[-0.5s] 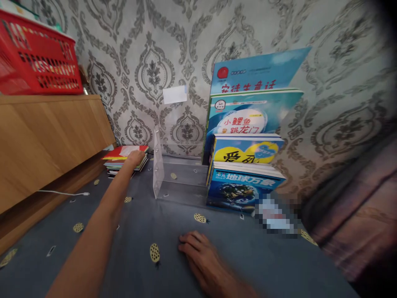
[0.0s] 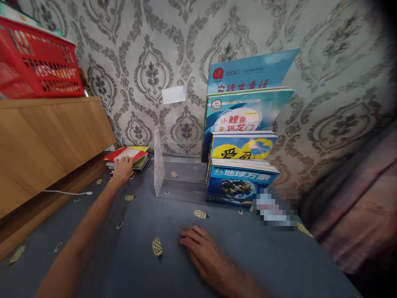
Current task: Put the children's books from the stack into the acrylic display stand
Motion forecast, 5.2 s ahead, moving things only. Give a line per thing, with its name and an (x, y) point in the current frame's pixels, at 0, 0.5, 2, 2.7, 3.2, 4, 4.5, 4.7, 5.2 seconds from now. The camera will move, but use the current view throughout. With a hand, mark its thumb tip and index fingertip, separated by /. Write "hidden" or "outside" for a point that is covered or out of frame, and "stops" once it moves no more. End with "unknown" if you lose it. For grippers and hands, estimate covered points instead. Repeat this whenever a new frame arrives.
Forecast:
red children's picture book: (127, 155) (125, 156) (117, 190) (123, 211) (122, 207) (121, 216) (129, 235) (130, 236) (152, 262)
left hand: (132, 168)/(133, 160) (127, 168)/(130, 160) (120, 207)/(123, 199) (140, 217)/(132, 221) (124, 197)/(118, 193) (123, 206)/(117, 199) (130, 220)/(127, 209) (131, 221)/(128, 210) (151, 239)/(148, 221)
right hand: (189, 247)/(177, 247) (188, 248)/(178, 247) (201, 246)/(191, 239) (253, 257)/(239, 242) (264, 257)/(249, 243) (264, 257)/(248, 244) (264, 256)/(249, 245) (265, 257)/(248, 245) (269, 256)/(252, 245)

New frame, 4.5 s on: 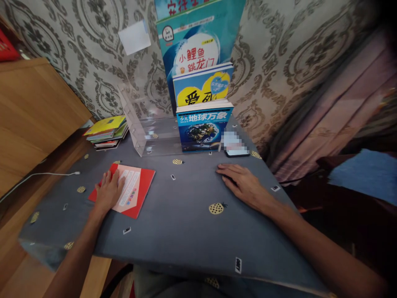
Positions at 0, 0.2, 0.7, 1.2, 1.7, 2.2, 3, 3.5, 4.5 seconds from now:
red children's picture book: (124, 189) (125, 189) (145, 200) (166, 205) (187, 207) (210, 208) (224, 206) (223, 209) (221, 206)
left hand: (121, 178)/(118, 171) (122, 179)/(119, 172) (141, 187)/(137, 176) (163, 188)/(159, 175) (186, 188)/(182, 174) (211, 191)/(211, 174) (219, 186)/(222, 178) (211, 192)/(216, 181) (211, 192)/(214, 183)
right hand: (222, 176)/(214, 173) (223, 176)/(214, 173) (226, 175)/(217, 173) (227, 175)/(217, 172) (228, 174)/(219, 171) (235, 172)/(223, 166) (236, 172)/(225, 164) (233, 166)/(228, 160) (215, 168)/(207, 161)

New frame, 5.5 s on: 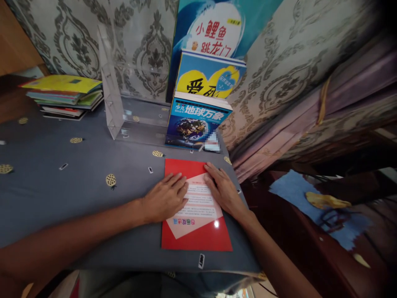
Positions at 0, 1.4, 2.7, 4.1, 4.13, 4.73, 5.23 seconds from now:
red children's picture book: (195, 203) (192, 202) (194, 203) (195, 267) (194, 267) (208, 269) (220, 189)
left hand: (187, 200)/(188, 185) (185, 195)/(189, 186) (167, 169)/(176, 168) (148, 250)/(175, 229) (147, 255)/(175, 233) (166, 253)/(179, 230) (171, 180)/(169, 192)
right hand: (206, 177)/(202, 166) (213, 280)/(197, 259) (165, 214)/(158, 197) (202, 230)/(194, 207) (202, 230)/(194, 207) (231, 233)/(205, 222) (239, 229)/(216, 212)

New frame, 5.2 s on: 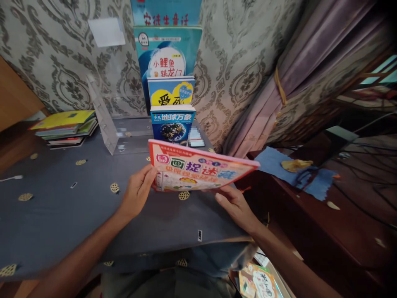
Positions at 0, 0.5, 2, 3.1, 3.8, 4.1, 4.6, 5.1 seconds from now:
red children's picture book: (195, 170) (180, 179) (182, 184) stops
left hand: (157, 169)/(160, 181) (161, 173)/(155, 177) (161, 174)/(163, 165) (172, 178)/(175, 170) (198, 187)/(204, 182) (202, 209)/(212, 206) (175, 219)/(189, 216) (161, 204)/(166, 196)
right hand: (214, 194)/(201, 190) (199, 180)/(198, 181) (156, 170)/(153, 160) (191, 153)/(184, 151) (192, 152)/(185, 150) (192, 153)/(185, 151) (191, 154)/(184, 152) (193, 154)/(188, 151)

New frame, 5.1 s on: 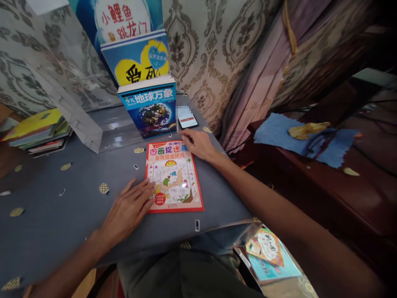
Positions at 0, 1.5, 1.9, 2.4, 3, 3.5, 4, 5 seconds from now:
red children's picture book: (173, 175) (147, 183) (145, 183) (135, 183) (132, 183) (133, 185) (133, 186) (149, 186)
left hand: (151, 201)/(157, 190) (177, 187)/(174, 181) (177, 191)/(174, 182) (142, 224)/(141, 196) (141, 220)/(149, 208) (148, 213)/(154, 206) (152, 221)/(157, 213) unknown
right hand: (183, 138)/(178, 135) (173, 144)/(170, 151) (191, 190)/(182, 189) (171, 168)/(162, 161) (162, 164)/(153, 159) (158, 188)/(149, 191) (157, 214)/(151, 218) (145, 170)/(145, 156)

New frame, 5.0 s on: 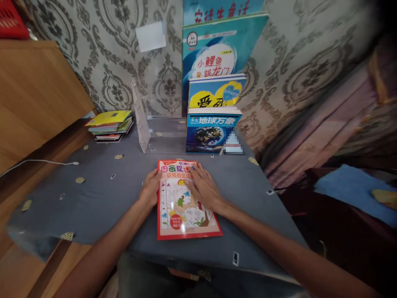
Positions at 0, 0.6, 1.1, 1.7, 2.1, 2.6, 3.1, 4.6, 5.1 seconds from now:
red children's picture book: (185, 197) (192, 197) (199, 193) (197, 195) (198, 198) (199, 201) stops
right hand: (185, 180)/(186, 167) (202, 170)/(198, 160) (212, 162)/(214, 157) (212, 161)/(213, 162) (213, 163)/(212, 162) (215, 168)/(216, 169) (216, 172)/(217, 170) (216, 172)/(219, 168) (221, 168)/(221, 164)

